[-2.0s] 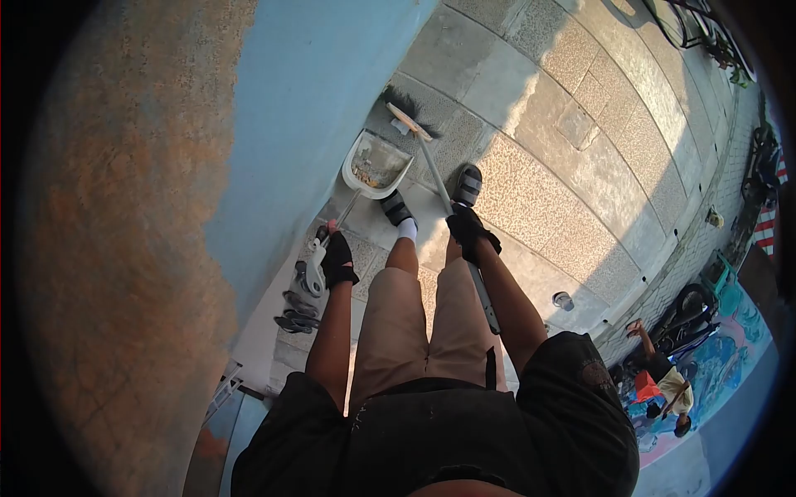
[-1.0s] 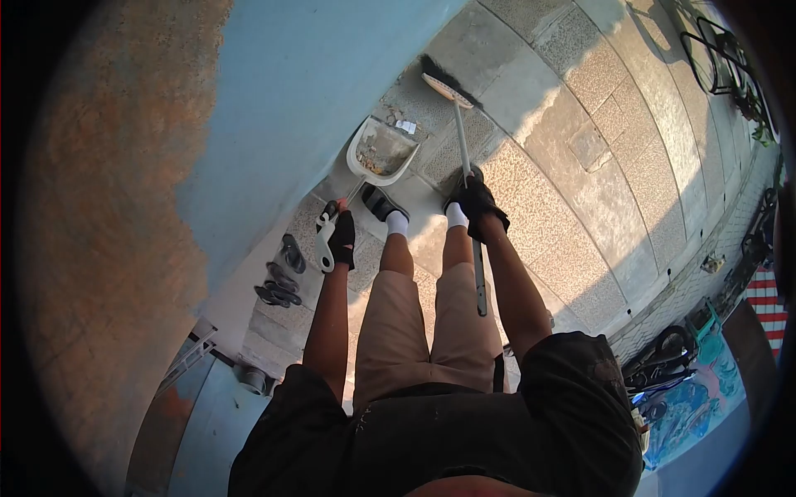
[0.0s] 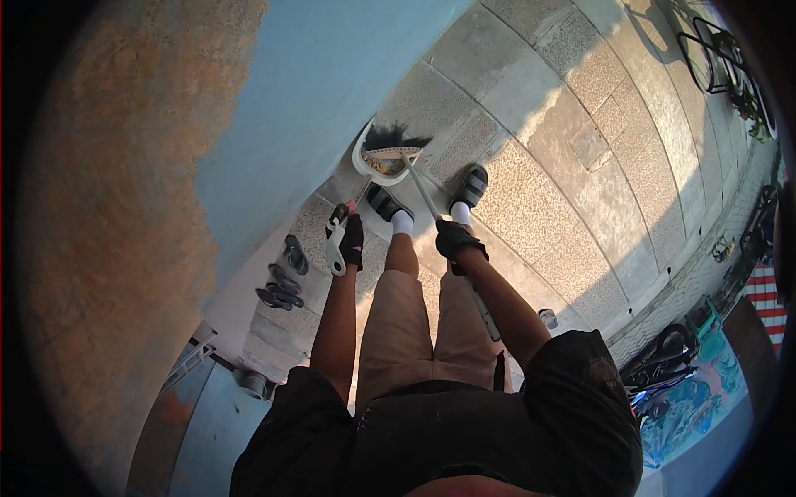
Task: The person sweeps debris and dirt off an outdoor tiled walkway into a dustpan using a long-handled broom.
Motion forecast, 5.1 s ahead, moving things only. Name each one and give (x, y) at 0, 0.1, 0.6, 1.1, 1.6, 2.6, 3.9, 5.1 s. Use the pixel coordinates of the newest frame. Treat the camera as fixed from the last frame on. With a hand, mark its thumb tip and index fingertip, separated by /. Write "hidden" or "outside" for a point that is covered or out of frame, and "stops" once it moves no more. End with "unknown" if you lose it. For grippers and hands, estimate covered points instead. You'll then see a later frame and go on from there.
long-handled broom with black bristles: (425, 196) (433, 203) (441, 160) (483, 155) (438, 197) (470, 165) (629, 250) (614, 291)
white long-handled dustpan: (379, 157) (379, 156) (382, 154) (382, 154) (379, 159) (380, 157) (497, 160) (550, 140)
small white paper packet: (398, 161) (398, 161) (398, 161) (398, 161) (398, 161) (398, 161) (519, 202) (563, 181)
left hand: (351, 211)/(352, 207) (351, 211)/(352, 205) (345, 212)/(347, 206) (348, 210)/(350, 206) (354, 213)/(355, 205) (353, 214)/(353, 206) (296, 250)/(302, 247) (342, 227)/(326, 230)
right hand: (441, 231)/(438, 223) (457, 245)/(452, 233) (445, 196)/(447, 195) (492, 201)/(490, 200) (464, 231)/(462, 225) (483, 224)/(481, 213) (610, 294)/(612, 296) (602, 318)/(600, 321)

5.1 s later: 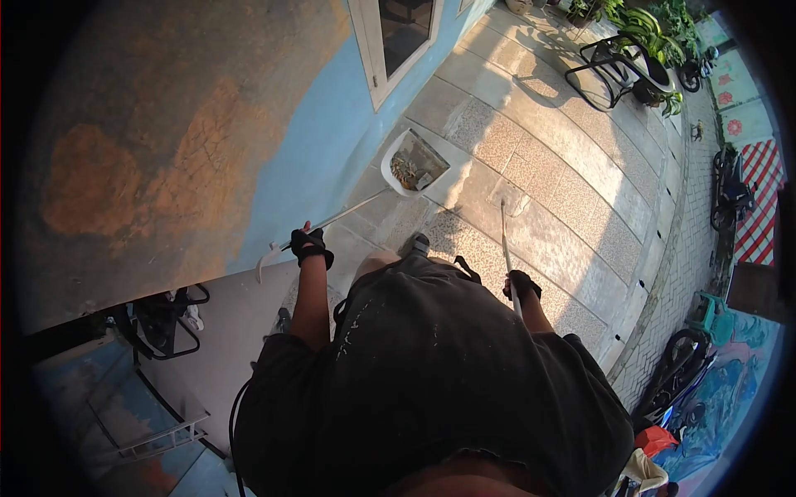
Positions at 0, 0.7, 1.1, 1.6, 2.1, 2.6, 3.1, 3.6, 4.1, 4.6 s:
long-handled broom with black bristles: (506, 248) (502, 245) (521, 212) (518, 183) (502, 164) (472, 115) (421, 144) (430, 160) (434, 181) (438, 166)
white long-handled dustpan: (412, 165) (381, 181) (387, 194) (397, 199) (383, 191) (377, 183) (391, 206) (388, 220) (388, 219) (389, 207)
small white paper packet: (423, 181) (394, 194) (398, 206) (413, 205) (398, 196) (392, 181) (404, 201) (397, 218) (398, 218) (400, 208)
left hand: (312, 225)/(304, 229) (294, 253)/(296, 249) (319, 273)/(324, 260) (351, 297)/(351, 286) (354, 290)/(353, 279) (398, 287)/(394, 277) (418, 291)/(415, 282) (412, 285)/(408, 278) (402, 286)/(398, 277) (378, 279)/(379, 270)
right hand: (509, 274)/(508, 277) (506, 261)/(504, 265) (531, 226)/(530, 230) (529, 191)/(531, 194) (517, 167)/(519, 170) (484, 119)/(488, 120) (435, 155)/(436, 157) (463, 167)/(455, 163) (477, 186)/(470, 185) (474, 176)/(467, 174)

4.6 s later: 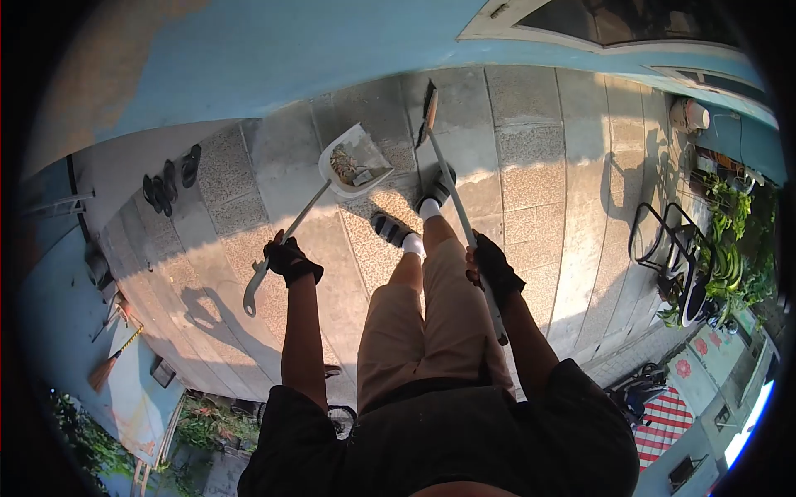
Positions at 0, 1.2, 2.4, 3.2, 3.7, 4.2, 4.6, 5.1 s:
long-handled broom with black bristles: (451, 186) (445, 144) (374, 153) (382, 142) (377, 133) (376, 122) (373, 121) (399, 144)
white long-handled dustpan: (354, 163) (365, 125) (341, 120) (336, 118) (334, 116) (330, 117) (332, 120) (333, 133)
small white paper packet: (363, 176) (361, 142) (336, 137) (332, 135) (331, 133) (328, 135) (331, 137) (341, 149)
left hand: (267, 243)/(278, 230) (240, 130)/(253, 128) (222, 120)/(234, 119) (216, 121)/(226, 121) (217, 125)/(226, 124) (214, 132)/(228, 130) (218, 144)/(227, 141) (221, 176)/(234, 174)
right hand: (473, 249)/(470, 230) (419, 168)/(416, 171) (330, 195)/(351, 190) (320, 190)/(346, 182) (320, 178)/(341, 169) (321, 164)/(345, 154) (336, 165)/(354, 154) (378, 177)/(380, 177)

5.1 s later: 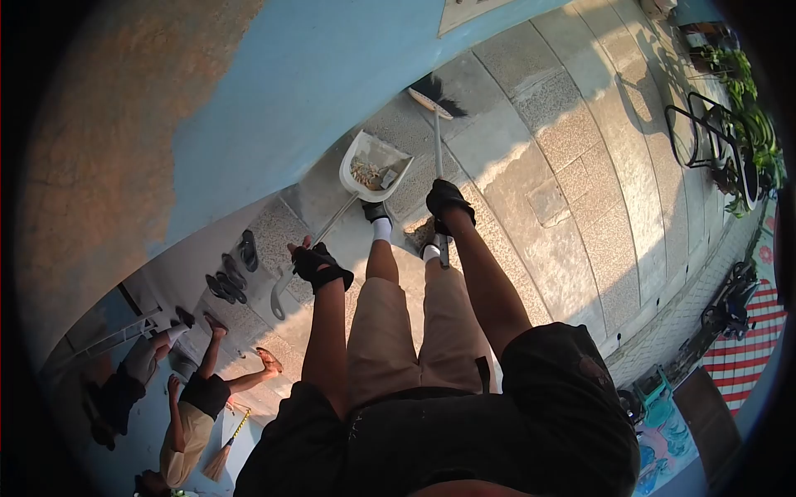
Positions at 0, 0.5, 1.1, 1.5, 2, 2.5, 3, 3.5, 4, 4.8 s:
long-handled broom with black bristles: (439, 152) (472, 177) (467, 196) (445, 171) (515, 183) (523, 198) (513, 226) (542, 273) (551, 264) (564, 205)
white long-handled dustpan: (374, 168) (373, 183) (400, 185) (396, 190) (409, 195) (414, 198) stops
small white paper packet: (388, 179) (389, 200) (412, 204) (408, 199) (430, 197) hidden hidden hidden hidden hidden
left hand: (286, 248)/(298, 241) (306, 276)/(318, 265) (329, 273)/(334, 268) (366, 264)/(372, 262) (416, 268)/(419, 270) (453, 269)/(441, 276) (463, 295)/(441, 298) (463, 326)/(427, 317) (475, 359)/(430, 355) (488, 329)/(450, 349)
right hand: (435, 190)/(436, 189) (483, 229)/(483, 222) (493, 243)/(490, 226) (465, 222)/(464, 217) (560, 226)/(551, 207) (573, 232)/(557, 213) (566, 248)/(562, 242) (584, 285)/(585, 285) (583, 268)/(586, 266) (587, 205)/(592, 201)

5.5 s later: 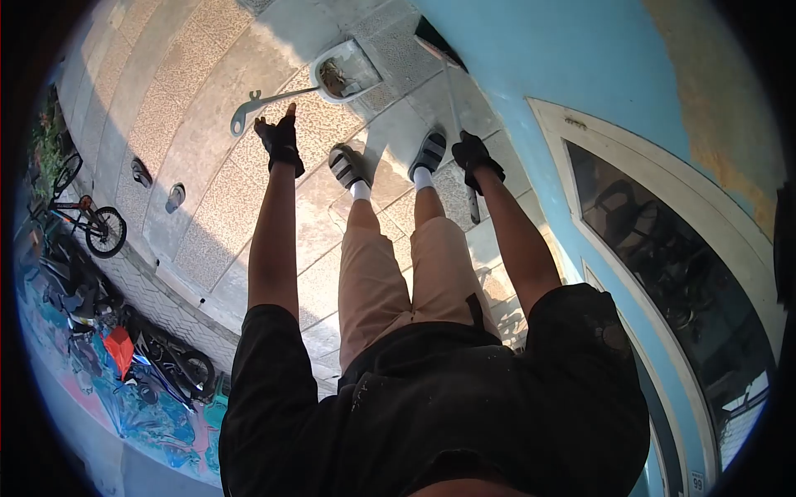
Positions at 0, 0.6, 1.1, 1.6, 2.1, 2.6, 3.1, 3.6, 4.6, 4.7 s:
long-handled broom with black bristles: (453, 106) (438, 105) (432, 105) (420, 116) (396, 122) (417, 105) (408, 92) (363, 82) (347, 146) (345, 155)
white long-handled dustpan: (345, 72) (338, 81) (341, 80) (341, 80) (341, 80) (338, 81) (331, 85) (303, 114) stops
small white paper packet: hidden (342, 93) (345, 93) (344, 93) (341, 94) (333, 95) (325, 99) (298, 127) (290, 135) (287, 137)
left hand: (294, 105)/(258, 117) (301, 90)/(304, 95) (315, 80)/(316, 85) (315, 84)/(317, 89) (317, 84)/(317, 88) (309, 87)/(310, 90) (280, 108)/(282, 109) (253, 133)/(256, 134) (261, 141)/(266, 139) (259, 141)/(265, 140)
right hand: (458, 147)/(460, 133) (452, 154)/(454, 135) (455, 156)/(455, 134) (447, 169)/(447, 149) (410, 170)/(411, 155) (426, 155)/(429, 136) (434, 151)/(438, 128) (386, 120)/(385, 107) (381, 178)/(377, 163) (387, 186)/(381, 168)

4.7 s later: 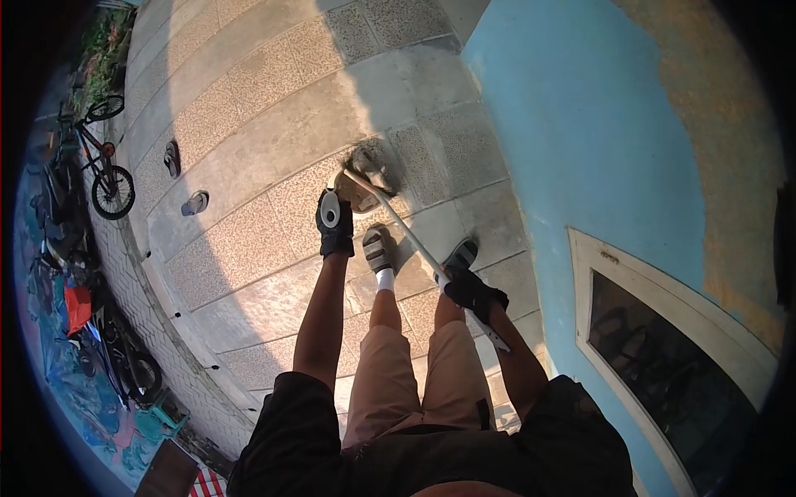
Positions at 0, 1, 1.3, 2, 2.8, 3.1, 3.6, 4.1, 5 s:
long-handled broom with black bristles: (414, 242) (368, 205) (300, 184) (397, 205) (349, 188) (250, 234) (311, 206) (399, 180) (474, 164)
white long-handled dustpan: (361, 186) (328, 194) (317, 202) (327, 198) (292, 230) (277, 239) (263, 243) (280, 221) (322, 192)
small white paper packet: (367, 203) (339, 209) (338, 209) (336, 210) (305, 236) (294, 241) (276, 248) (294, 227) (334, 201)
left hand: (339, 195)/(342, 197) (289, 238)/(295, 237) (286, 241)/(290, 238) (283, 255)/(285, 250) (251, 305)/(250, 301) (249, 317)/(248, 313) (252, 315)/(251, 311) (265, 300)/(262, 295) (284, 267)/(283, 262)
right hand: (448, 285)/(443, 265) (399, 261)/(400, 236) (315, 193)/(318, 200) (438, 253)/(433, 243) (386, 237)/(383, 217) (283, 254)/(279, 244) (346, 224)/(343, 216) (441, 222)/(437, 198) (498, 201)/(499, 180)

